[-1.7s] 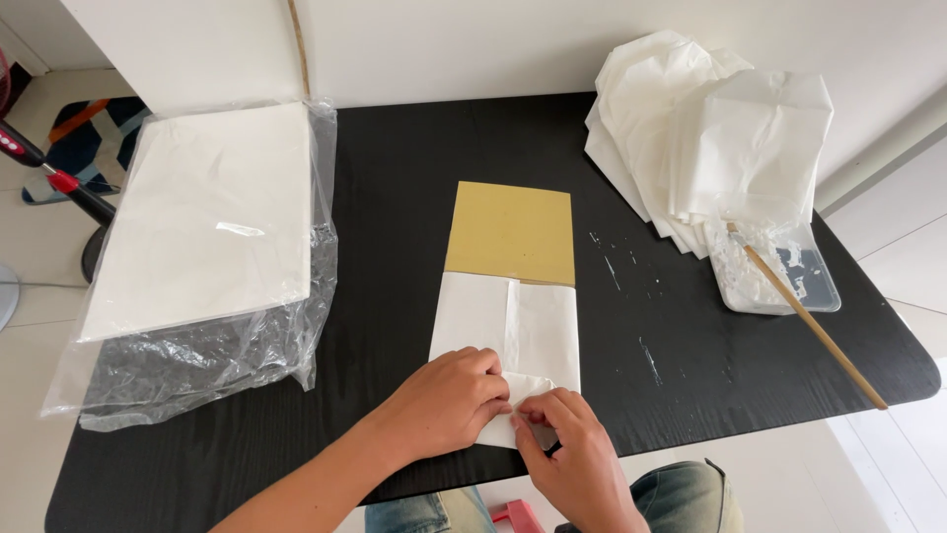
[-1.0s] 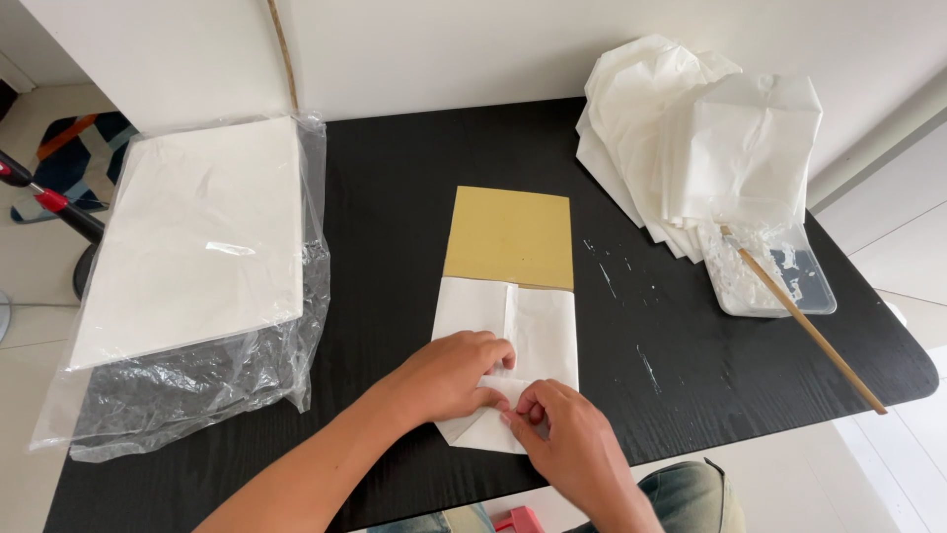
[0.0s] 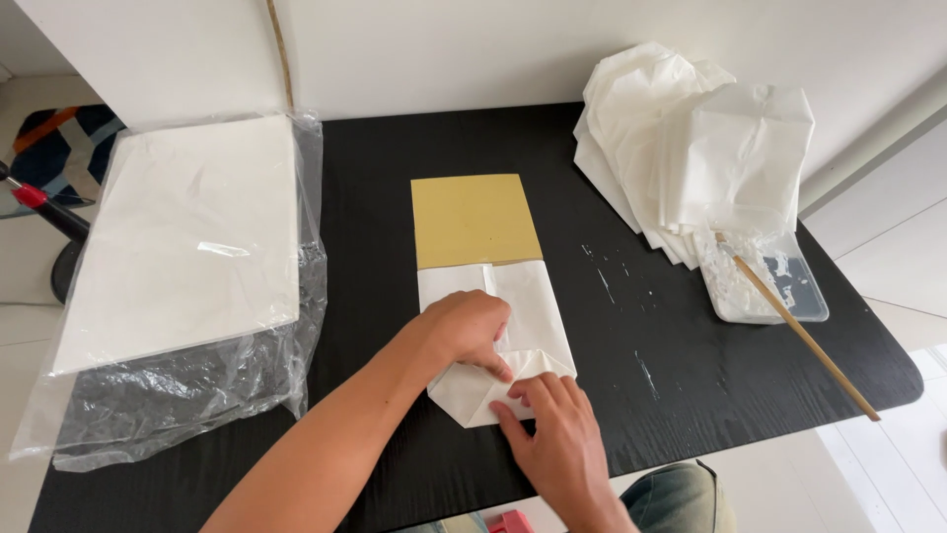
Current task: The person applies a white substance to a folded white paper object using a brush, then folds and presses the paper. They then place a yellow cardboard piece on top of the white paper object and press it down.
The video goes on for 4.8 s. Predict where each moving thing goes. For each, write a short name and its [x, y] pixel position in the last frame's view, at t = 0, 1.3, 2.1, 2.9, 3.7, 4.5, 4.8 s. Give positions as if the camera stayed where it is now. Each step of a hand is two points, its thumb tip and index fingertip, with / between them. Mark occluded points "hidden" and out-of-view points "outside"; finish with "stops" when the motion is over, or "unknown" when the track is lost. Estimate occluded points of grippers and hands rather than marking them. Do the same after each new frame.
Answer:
white folded paper bag: [515, 335] [523, 324] [493, 322] [493, 332] stops
long wooden brush: [795, 326] [795, 326] [795, 326] [856, 336] [680, 434] [684, 421] [670, 413]
left hand: [509, 385]/[489, 341] [513, 376]/[488, 343] [509, 382]/[484, 349] [474, 429]/[492, 424] [504, 450]/[495, 447] [506, 443]/[466, 374] [504, 445]/[465, 377]
right hand: [497, 405]/[514, 402] [470, 465]/[507, 398] [700, 453]/[719, 449] outside/[908, 384] [783, 430]/[755, 440] [784, 405]/[750, 423] [758, 392]/[731, 408]

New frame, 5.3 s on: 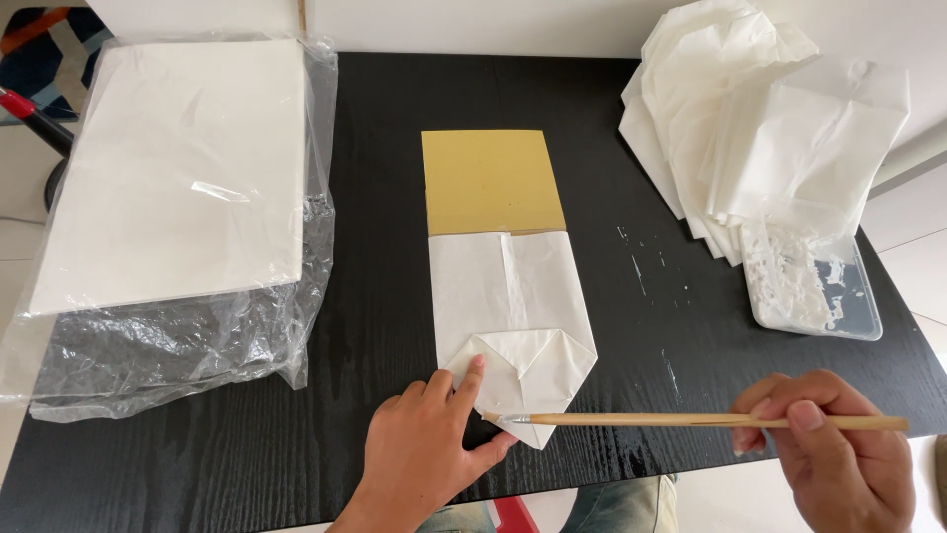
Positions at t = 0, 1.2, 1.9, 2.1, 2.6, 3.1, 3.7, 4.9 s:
long wooden brush: [695, 420] [744, 443] [755, 447] [750, 459] [766, 457] [716, 406] [755, 440] [767, 452]
right hand: [801, 406]/[765, 420] [887, 438]/[833, 449] [903, 448]/[851, 459] [881, 454]/[827, 465] outside/[895, 479] [846, 394]/[810, 403] [893, 422]/[854, 432] [894, 438]/[856, 449]

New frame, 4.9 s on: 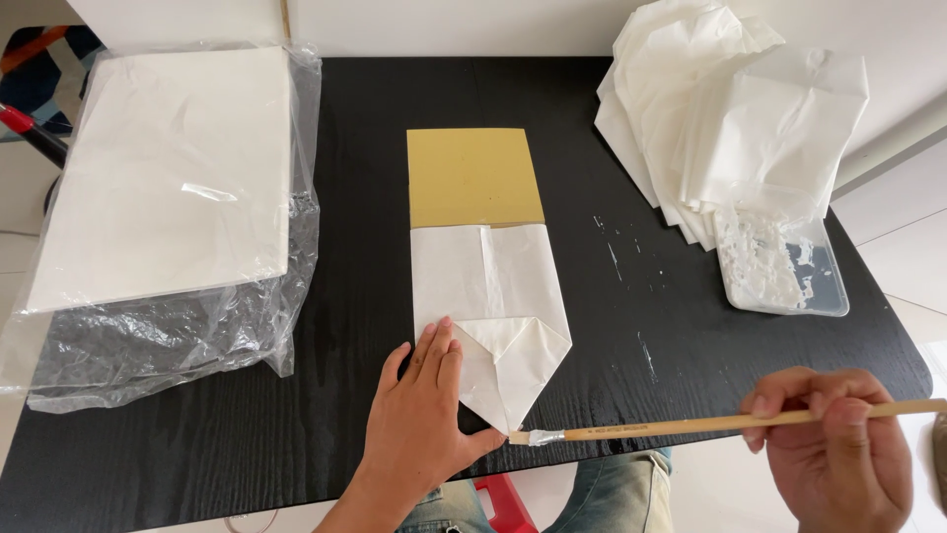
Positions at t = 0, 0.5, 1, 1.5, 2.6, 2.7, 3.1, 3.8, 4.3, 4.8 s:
long wooden brush: [731, 422] [723, 412] [727, 417] [714, 416] [698, 379] [691, 374] [698, 362] [727, 458] [729, 475] [728, 477]
left hand: [502, 431]/[455, 345] [503, 431]/[455, 346] [502, 430]/[456, 347] [504, 429]/[456, 345] [505, 434]/[508, 360] [506, 435]/[509, 356] [502, 436]/[502, 356] [501, 440]/[509, 372] stops
right hand: [846, 402]/[812, 414] [833, 389]/[805, 403] [835, 396]/[808, 410] [821, 395]/[793, 412] [810, 332]/[775, 357] [796, 325]/[763, 350] [793, 311]/[763, 340] [874, 499]/[817, 497] [881, 522]/[834, 517] [876, 503]/[835, 522]

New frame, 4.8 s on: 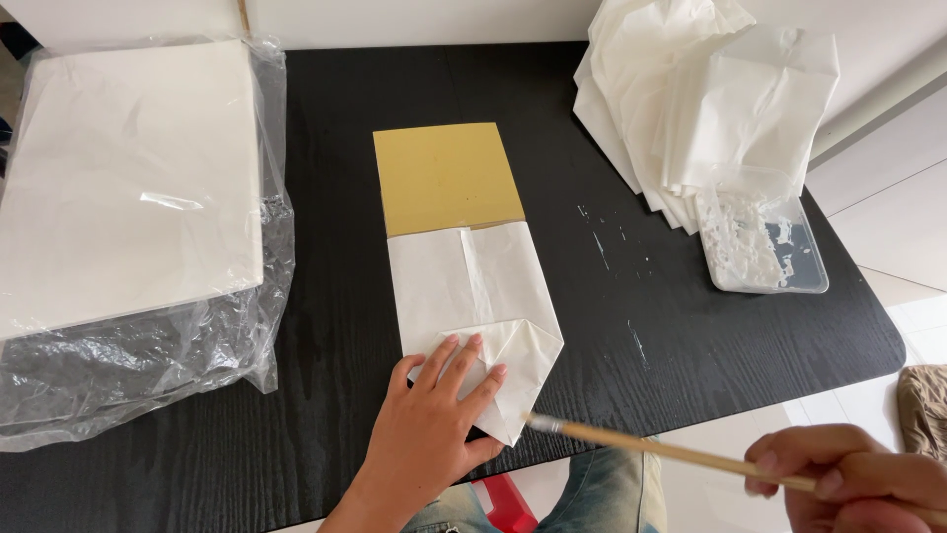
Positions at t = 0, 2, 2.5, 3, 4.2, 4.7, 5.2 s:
white folded paper bag: [473, 318] [475, 318] [455, 316] [458, 313] [471, 317] stops
long wooden brush: [725, 465] [834, 402] [936, 340] [944, 332] [722, 457] stops
left hand: [503, 444]/[501, 371] [499, 442]/[505, 368] [475, 415]/[478, 369] [474, 403]/[482, 368] [500, 440]/[496, 370] stops
right hand: [871, 482]/[831, 502] outside outside outside [876, 482]/[807, 474] [890, 495]/[816, 490] [891, 483]/[821, 493]

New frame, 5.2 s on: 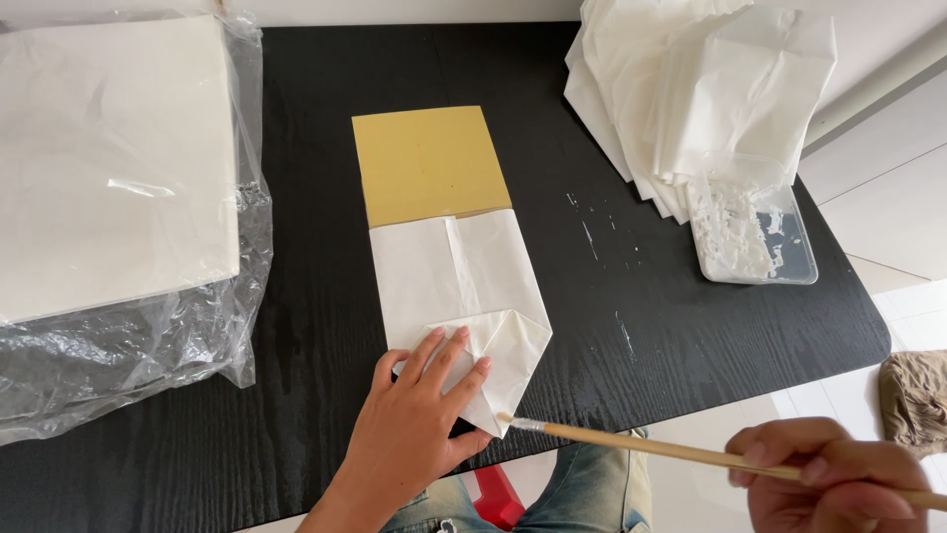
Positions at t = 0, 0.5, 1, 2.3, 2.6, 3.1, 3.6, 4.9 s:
long wooden brush: [713, 457] [712, 444] [726, 431] [674, 405] [695, 406] [684, 391] [669, 375] [696, 389]
left hand: [489, 434]/[485, 363] [497, 431]/[483, 363] [493, 434]/[485, 362] [495, 434]/[483, 362] [497, 434]/[482, 363] [497, 437]/[465, 330] [492, 436]/[467, 334] [494, 435]/[485, 346]
right hand: [878, 482]/[807, 490] [872, 473]/[808, 465] [919, 452]/[848, 431] [797, 393]/[744, 403] [854, 395]/[784, 395] [828, 380]/[768, 379] [806, 343]/[747, 352] [870, 369]/[800, 373]

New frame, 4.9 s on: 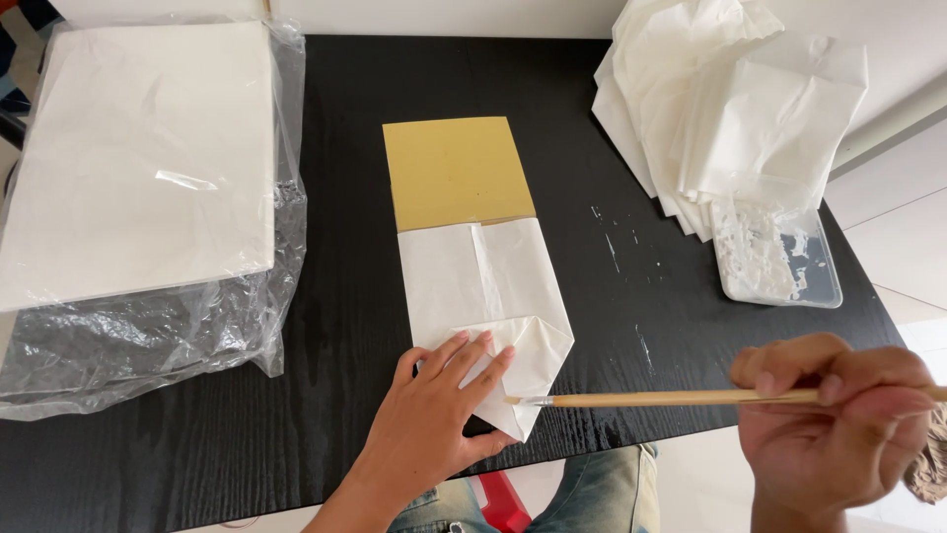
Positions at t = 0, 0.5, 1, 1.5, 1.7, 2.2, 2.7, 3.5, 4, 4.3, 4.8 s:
white folded paper bag: [484, 315] [484, 316] [486, 313] [486, 313] [485, 313] [484, 312] [487, 313] [486, 301] [473, 313] [465, 344] [457, 368]
yellow cardboard piece: [457, 173] [457, 173] [457, 173] [457, 173] [457, 173] [457, 173] [457, 173] [457, 173] [457, 173] [473, 202] [471, 215]
long wooden brush: [728, 397] [733, 422] [744, 421] [748, 427] [756, 416] [874, 372] [841, 328] [825, 330] stops
left hand: [512, 438]/[508, 349] [512, 438]/[508, 370] [509, 438]/[508, 369] [509, 436]/[508, 368] [512, 435]/[509, 368] [504, 427]/[509, 368] [511, 396]/[502, 329] [500, 355]/[496, 305] [484, 393]/[488, 352] [487, 469]/[479, 402] [521, 415]/[439, 353]
right hand: [901, 389]/[829, 390] [881, 412]/[812, 417] [882, 424]/[817, 422] [891, 429]/[821, 424] [909, 430]/[843, 423] outside [857, 362]/[841, 343] [678, 426]/[749, 401] [497, 417]/[497, 349] [477, 479]/[479, 407] [482, 196]/[504, 177]

